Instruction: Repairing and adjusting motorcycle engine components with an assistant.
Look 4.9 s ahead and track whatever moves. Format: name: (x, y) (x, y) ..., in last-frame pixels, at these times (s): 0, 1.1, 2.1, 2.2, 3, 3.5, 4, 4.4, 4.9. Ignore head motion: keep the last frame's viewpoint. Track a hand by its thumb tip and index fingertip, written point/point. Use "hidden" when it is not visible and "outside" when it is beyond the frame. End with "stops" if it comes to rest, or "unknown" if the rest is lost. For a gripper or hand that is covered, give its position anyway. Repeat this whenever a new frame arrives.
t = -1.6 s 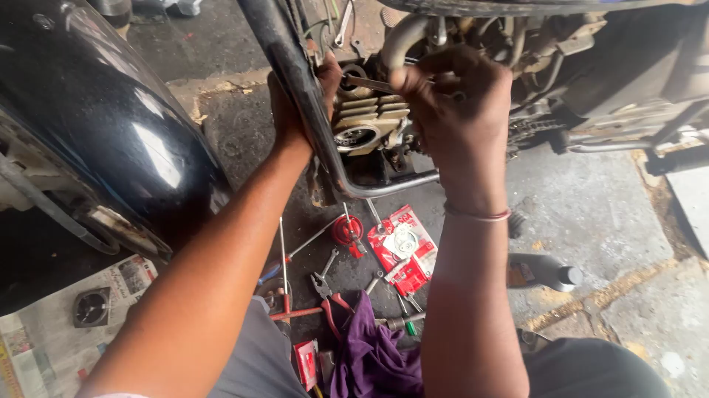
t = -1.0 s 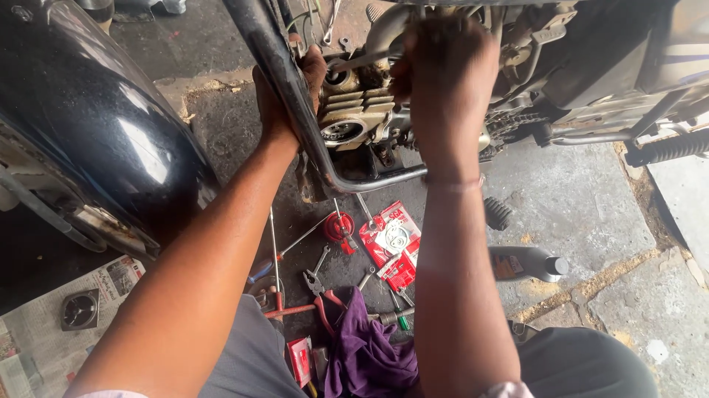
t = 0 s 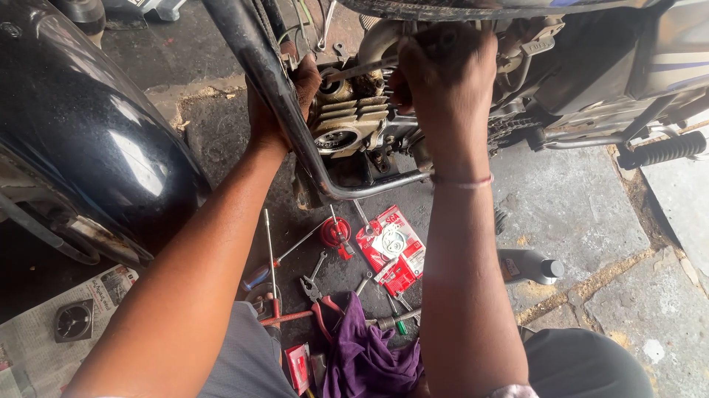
metal socket wrench: (382, 64) (360, 139) (461, 171) (483, 205) (460, 260) stops
left hand: (311, 58)/(303, 77) (316, 66)/(299, 54) (331, 80)/(320, 70) (330, 81)/(321, 72) (326, 87)/(323, 82) (322, 85)/(320, 81) (326, 87)/(324, 80) (326, 92)/(320, 83) (324, 95)/(320, 86)
right hand: (407, 37)/(402, 56) (373, 158)/(374, 145) (509, 203)/(489, 184) (539, 243)/(520, 227) (496, 280)/(480, 269) (495, 280)/(479, 269) stops

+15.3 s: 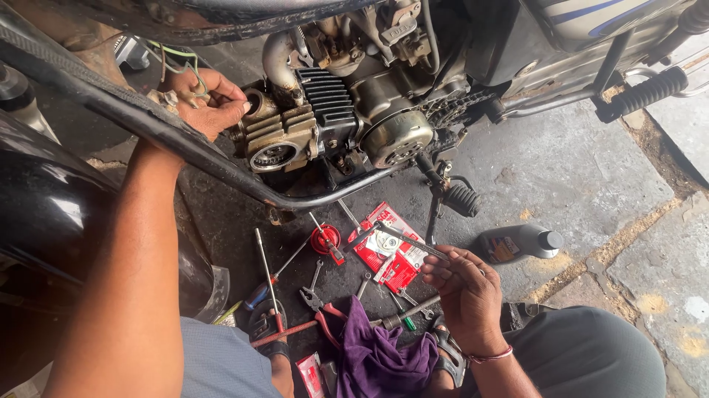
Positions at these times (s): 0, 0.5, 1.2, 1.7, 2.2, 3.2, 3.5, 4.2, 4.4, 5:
metal socket wrench: (421, 245) (421, 245) (421, 247) (421, 247) (425, 248) (420, 246) (421, 245) (421, 245) (420, 246) (299, 126)
left hand: (247, 105)/(242, 100) (247, 105)/(242, 100) (250, 108)/(244, 100) (249, 105)/(243, 100) (247, 105)/(242, 101) (247, 107)/(243, 101) (247, 105)/(241, 100) (245, 106)/(241, 100) (246, 105)/(243, 98) (238, 98)/(239, 78)
right hand: (456, 255)/(441, 248) (456, 254)/(439, 248) (455, 254)/(440, 249) (455, 255)/(438, 249) (459, 256)/(443, 250) (455, 254)/(440, 250) (455, 254)/(440, 249) (455, 255)/(441, 248) (455, 255)/(439, 249) (339, 133)/(322, 125)

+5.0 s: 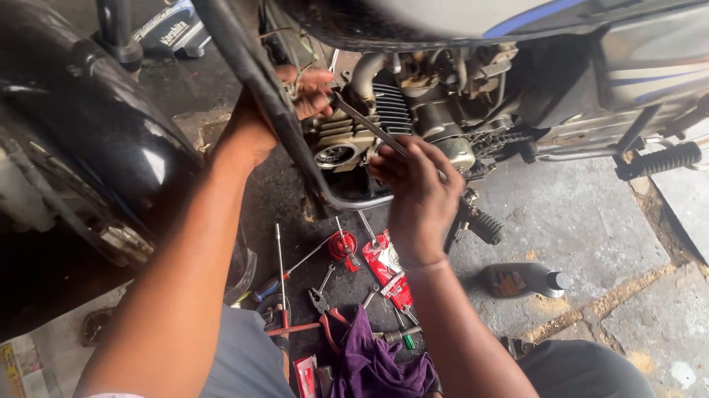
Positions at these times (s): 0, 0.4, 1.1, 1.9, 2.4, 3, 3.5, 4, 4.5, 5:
metal socket wrench: (382, 135) (347, 130) (359, 103) (360, 101) (355, 105) (340, 105) (334, 106) (338, 106) stops
left hand: (329, 98)/(330, 80) (313, 88)/(308, 87) (311, 82)/(306, 85) (314, 84)/(307, 86) (311, 87)/(311, 89) (301, 77)/(292, 78) (296, 76)/(285, 78) (301, 75)/(282, 66) (306, 74)/(286, 59) (305, 71)/(286, 58)
right hand: (419, 148)/(403, 138) (367, 136)/(357, 131) (379, 94)/(367, 96) (378, 92)/(373, 89) (376, 103)/(378, 104) (356, 107)/(365, 115) (353, 111)/(357, 109) (346, 111)/(362, 109) (351, 113)/(367, 113) (347, 116)/(363, 107)

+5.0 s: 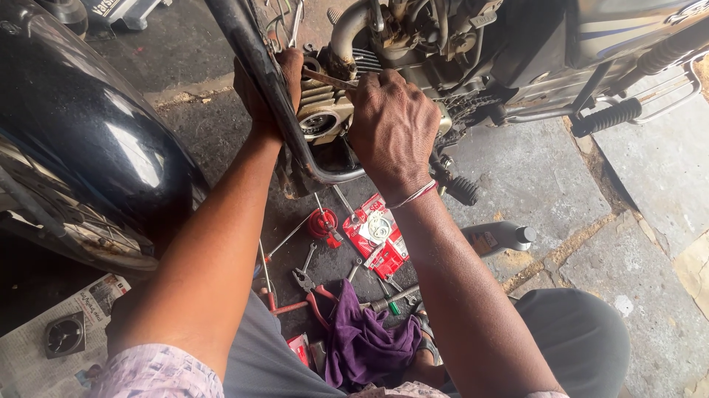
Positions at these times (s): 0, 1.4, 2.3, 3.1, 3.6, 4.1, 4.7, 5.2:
metal socket wrench: (347, 87) (423, 161) (446, 247) (438, 255) (414, 256) (407, 256) (401, 254) (326, 198)
left hand: (295, 51)/(272, 37) (319, 84)/(309, 72) (317, 88)/(312, 86) (310, 94)/(307, 90) (301, 140)/(301, 131) (295, 139)/(296, 135) (296, 141)/(296, 135) (308, 163)/(313, 167)
right hand: (354, 95)/(370, 85) (449, 179)/(436, 193) (469, 260)/(457, 272) (459, 263)/(448, 275) (438, 265)/(429, 277) (428, 264)/(422, 276) (425, 263)/(418, 274) (340, 207)/(338, 212)

